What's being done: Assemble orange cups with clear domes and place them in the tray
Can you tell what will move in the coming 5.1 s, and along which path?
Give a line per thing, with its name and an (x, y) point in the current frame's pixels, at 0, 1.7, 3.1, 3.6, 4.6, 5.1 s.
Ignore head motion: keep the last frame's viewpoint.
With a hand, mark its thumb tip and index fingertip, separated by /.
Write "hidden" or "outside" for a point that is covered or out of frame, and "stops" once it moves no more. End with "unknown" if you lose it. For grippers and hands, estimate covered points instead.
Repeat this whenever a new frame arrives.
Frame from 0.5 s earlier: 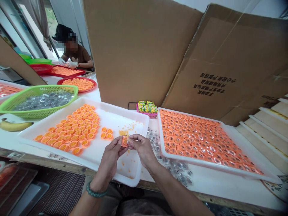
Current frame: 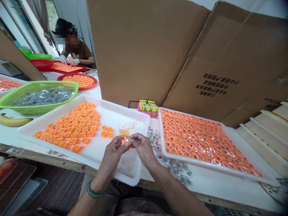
orange cup: (110, 130) (110, 130) (123, 141) (125, 144) (127, 146) (128, 147)
left hand: (129, 141)/(127, 138) (133, 143)/(130, 142) (121, 139)/(124, 135) (125, 140)/(127, 137) (135, 148)/(131, 143) (135, 146)/(131, 143)

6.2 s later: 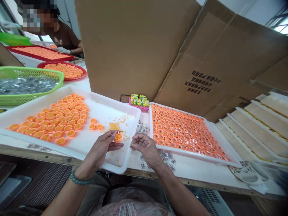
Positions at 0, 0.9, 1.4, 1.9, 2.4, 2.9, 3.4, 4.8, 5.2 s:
clear plastic dome: (134, 143) (129, 137) (130, 137) (129, 134) (128, 139) (130, 138) (129, 141) (117, 134) (119, 135)
left hand: (119, 133)/(120, 133) (119, 132)/(120, 132) (119, 133)/(119, 132) (119, 133)/(119, 133) (118, 133)/(119, 132) (119, 133)/(119, 132) (119, 133)/(119, 132) (118, 134)/(119, 130) (122, 136)/(114, 125)
right hand: (132, 145)/(133, 139) (131, 137)/(131, 130) (129, 138)/(131, 136) (129, 138)/(127, 130) (129, 139)/(129, 135) (130, 141)/(130, 134) (130, 140)/(130, 134) (118, 132)/(119, 132) (119, 136)/(119, 132)

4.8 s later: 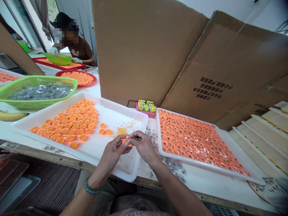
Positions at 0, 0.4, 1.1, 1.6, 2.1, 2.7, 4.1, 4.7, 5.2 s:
orange cup: (127, 142) (128, 142) (170, 119) (173, 117) hidden hidden hidden hidden hidden
orange cup: (109, 132) (109, 132) (109, 132) (109, 132) (109, 132) (116, 129) (121, 138) (125, 144) (125, 144)
clear plastic dome: (128, 140) (130, 141) (171, 118) hidden hidden hidden hidden hidden hidden
left hand: (130, 140)/(130, 136) (133, 143)/(124, 131) (131, 147)/(130, 138) (129, 146)/(127, 139) (140, 155)/(140, 148) (113, 136)/(112, 132) (117, 134)/(123, 135) (129, 138)/(128, 141) (130, 138)/(128, 141)
right hand: (129, 138)/(130, 138) (130, 142)/(129, 138) (171, 116)/(172, 118) (174, 114)/(176, 113) (120, 125)/(120, 122) (116, 132)/(113, 127) (133, 134)/(132, 135) (154, 156)/(151, 156) (148, 155)/(146, 156)

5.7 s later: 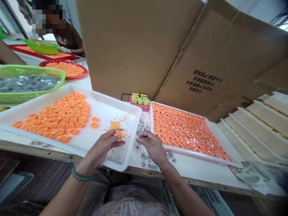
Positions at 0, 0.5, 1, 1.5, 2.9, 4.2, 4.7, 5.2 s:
orange cup: (119, 134) (119, 138) (119, 138) (118, 138) (116, 137) (171, 111) hidden hidden
clear plastic dome: (138, 138) (121, 136) (119, 137) (119, 136) (116, 136) hidden hidden hidden
left hand: (123, 135)/(124, 133) (126, 144)/(129, 133) (127, 142)/(128, 135) (126, 141)/(128, 135) (123, 140)/(123, 134) unknown
right hand: (138, 139)/(139, 136) (122, 136)/(122, 135) (122, 135)/(121, 135) (123, 135)/(120, 136) (120, 142)/(117, 136) (170, 111)/(171, 108) (164, 108)/(167, 104) (101, 120)/(88, 119)

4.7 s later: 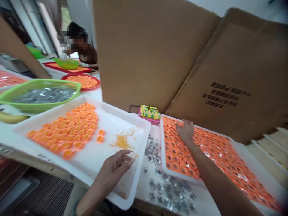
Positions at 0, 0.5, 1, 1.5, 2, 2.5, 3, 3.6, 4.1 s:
orange cup: (102, 133) (102, 133) (116, 134) (124, 158) (121, 158) (121, 153) (122, 154) (121, 153) (122, 156)
clear plastic dome: hidden hidden hidden hidden hidden hidden (135, 160) (121, 151) (122, 153)
left hand: (132, 160)/(131, 153) (129, 163)/(132, 163) (113, 150)/(113, 145) (125, 155)/(128, 151) (126, 155)/(126, 155) (121, 151)/(123, 148) (121, 152)/(125, 148) (119, 151)/(124, 144) (122, 155)/(125, 148)
right hand: (176, 123)/(179, 119) (106, 134)/(94, 132) (116, 138)/(114, 135) (124, 161)/(118, 155) (144, 173)/(145, 175) (148, 173)/(144, 174) (136, 161)/(135, 157) (122, 149)/(122, 147) (123, 150)/(123, 151)

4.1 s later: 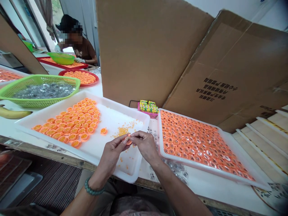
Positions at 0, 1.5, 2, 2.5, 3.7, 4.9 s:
orange cup: (128, 141) (183, 119) (182, 119) hidden hidden hidden
orange cup: (104, 131) (104, 131) (104, 131) (104, 131) (121, 128) (128, 143)
clear plastic dome: (129, 139) (183, 118) (183, 118) hidden hidden hidden
right hand: (129, 136)/(129, 137) (181, 119)/(181, 117) (183, 122)/(180, 118) (179, 122)/(175, 120) (120, 132)/(117, 128) (134, 149)/(128, 146)

